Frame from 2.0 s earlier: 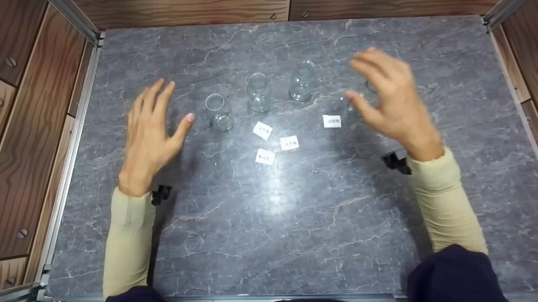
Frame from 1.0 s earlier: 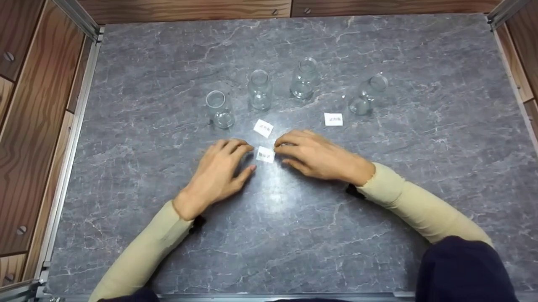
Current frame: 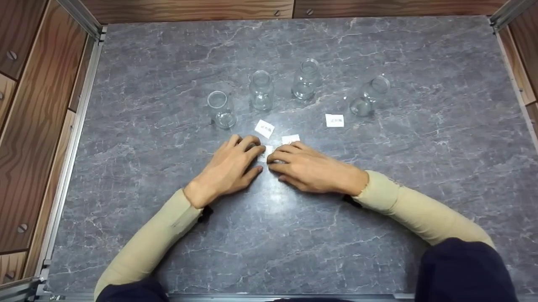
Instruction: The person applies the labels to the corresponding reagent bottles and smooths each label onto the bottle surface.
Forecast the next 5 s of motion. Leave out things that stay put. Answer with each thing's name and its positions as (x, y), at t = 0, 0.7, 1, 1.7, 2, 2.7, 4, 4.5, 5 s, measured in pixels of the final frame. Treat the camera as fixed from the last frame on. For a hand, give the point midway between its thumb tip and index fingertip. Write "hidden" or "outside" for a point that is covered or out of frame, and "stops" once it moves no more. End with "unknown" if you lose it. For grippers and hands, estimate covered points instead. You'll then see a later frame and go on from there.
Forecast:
white printed label: (266, 154) (264, 151) (265, 154) (266, 154) (266, 154) (266, 154) (276, 142) (291, 128) (305, 126)
left hand: (272, 161) (272, 174) (268, 171) (268, 171) (267, 161) (269, 158) (277, 146) (289, 133) (297, 129)
right hand: (281, 176) (279, 161) (281, 167) (279, 155) (279, 155) (279, 156) (286, 141) (305, 131) (319, 128)

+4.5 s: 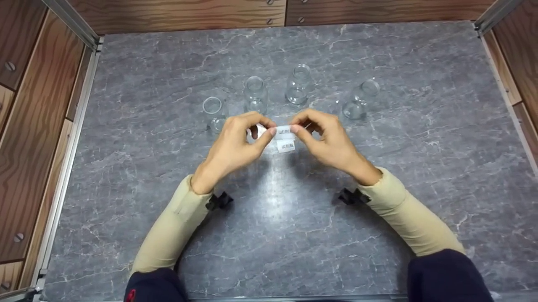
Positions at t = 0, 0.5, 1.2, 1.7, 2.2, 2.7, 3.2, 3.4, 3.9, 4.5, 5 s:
white printed label: (284, 132) (297, 129) (295, 131) (295, 131) (296, 124) (294, 130) (295, 130) (295, 130) (297, 129) (297, 125) (298, 123)
left hand: (282, 136) (290, 132) (291, 133) (292, 134) (292, 131) (298, 134) (301, 135) (301, 137) (301, 136) (298, 134) (292, 130)
right hand: (298, 134) (311, 131) (309, 132) (309, 131) (313, 125) (305, 135) (304, 137) (302, 138) (306, 136) (310, 134) (313, 132)

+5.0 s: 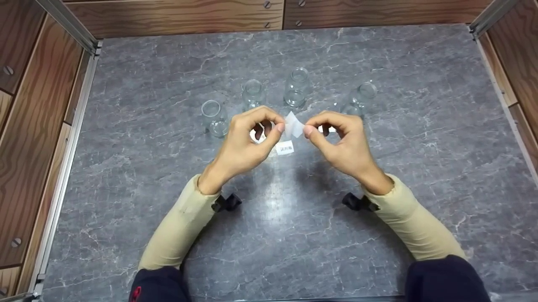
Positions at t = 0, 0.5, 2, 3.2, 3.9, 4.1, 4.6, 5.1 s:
white printed label: (297, 126) (297, 124) (298, 122) (293, 124) (301, 118) stops
translucent label backing paper: (288, 125) (285, 126) (266, 145) (251, 154) hidden hidden hidden hidden
left hand: (291, 132) (285, 130) (268, 151) (247, 155) (272, 139) (283, 132) (305, 130) (311, 135)
right hand: (311, 134) (314, 133) (318, 129) (313, 131) (320, 126) (323, 125) (323, 124) (320, 128)

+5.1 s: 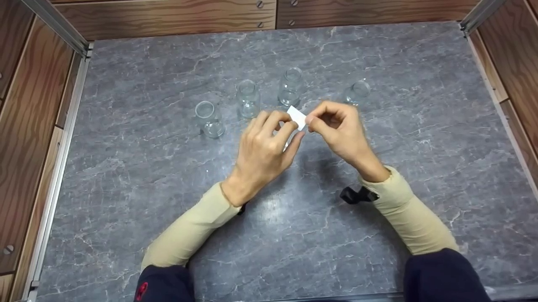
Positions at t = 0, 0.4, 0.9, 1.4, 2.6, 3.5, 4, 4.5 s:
white printed label: (298, 117) (298, 117) (297, 114) (297, 110) (299, 113) (261, 125) (238, 131) (222, 133)
left hand: (306, 134) (302, 133) (297, 129) (294, 122) (295, 119) (260, 134) (240, 142) (226, 144)
right hand: (315, 127) (312, 127) (317, 121) (316, 115) (315, 119) (277, 130) (254, 135) (238, 135)

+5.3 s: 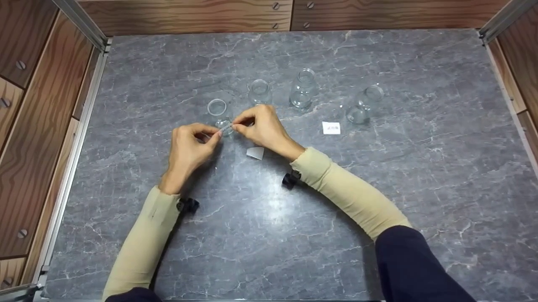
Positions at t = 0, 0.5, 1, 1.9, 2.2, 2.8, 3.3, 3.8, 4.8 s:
left hand: (229, 137) (227, 136) (227, 127) (230, 125) (230, 125) (229, 125) stops
right hand: (242, 131) (242, 131) (242, 131) (242, 132) (242, 131) (232, 126) (233, 126) (235, 129) (251, 126)

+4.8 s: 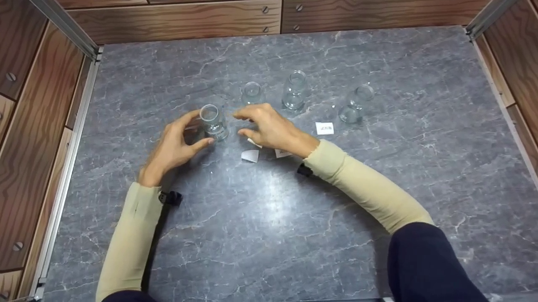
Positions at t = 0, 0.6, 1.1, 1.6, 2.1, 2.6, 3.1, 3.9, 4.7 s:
white printed label: (254, 142) (255, 139) (257, 138) (258, 138) (258, 138) (259, 139) (258, 139) (259, 138) (264, 133)
left hand: (219, 131) (216, 133) (235, 138) (259, 142) (264, 143) (263, 143) (263, 144) (264, 144) (267, 137)
right hand: (244, 130) (261, 137) (268, 142) (269, 143) (270, 143) (270, 143) (269, 143) (272, 144) (281, 136)

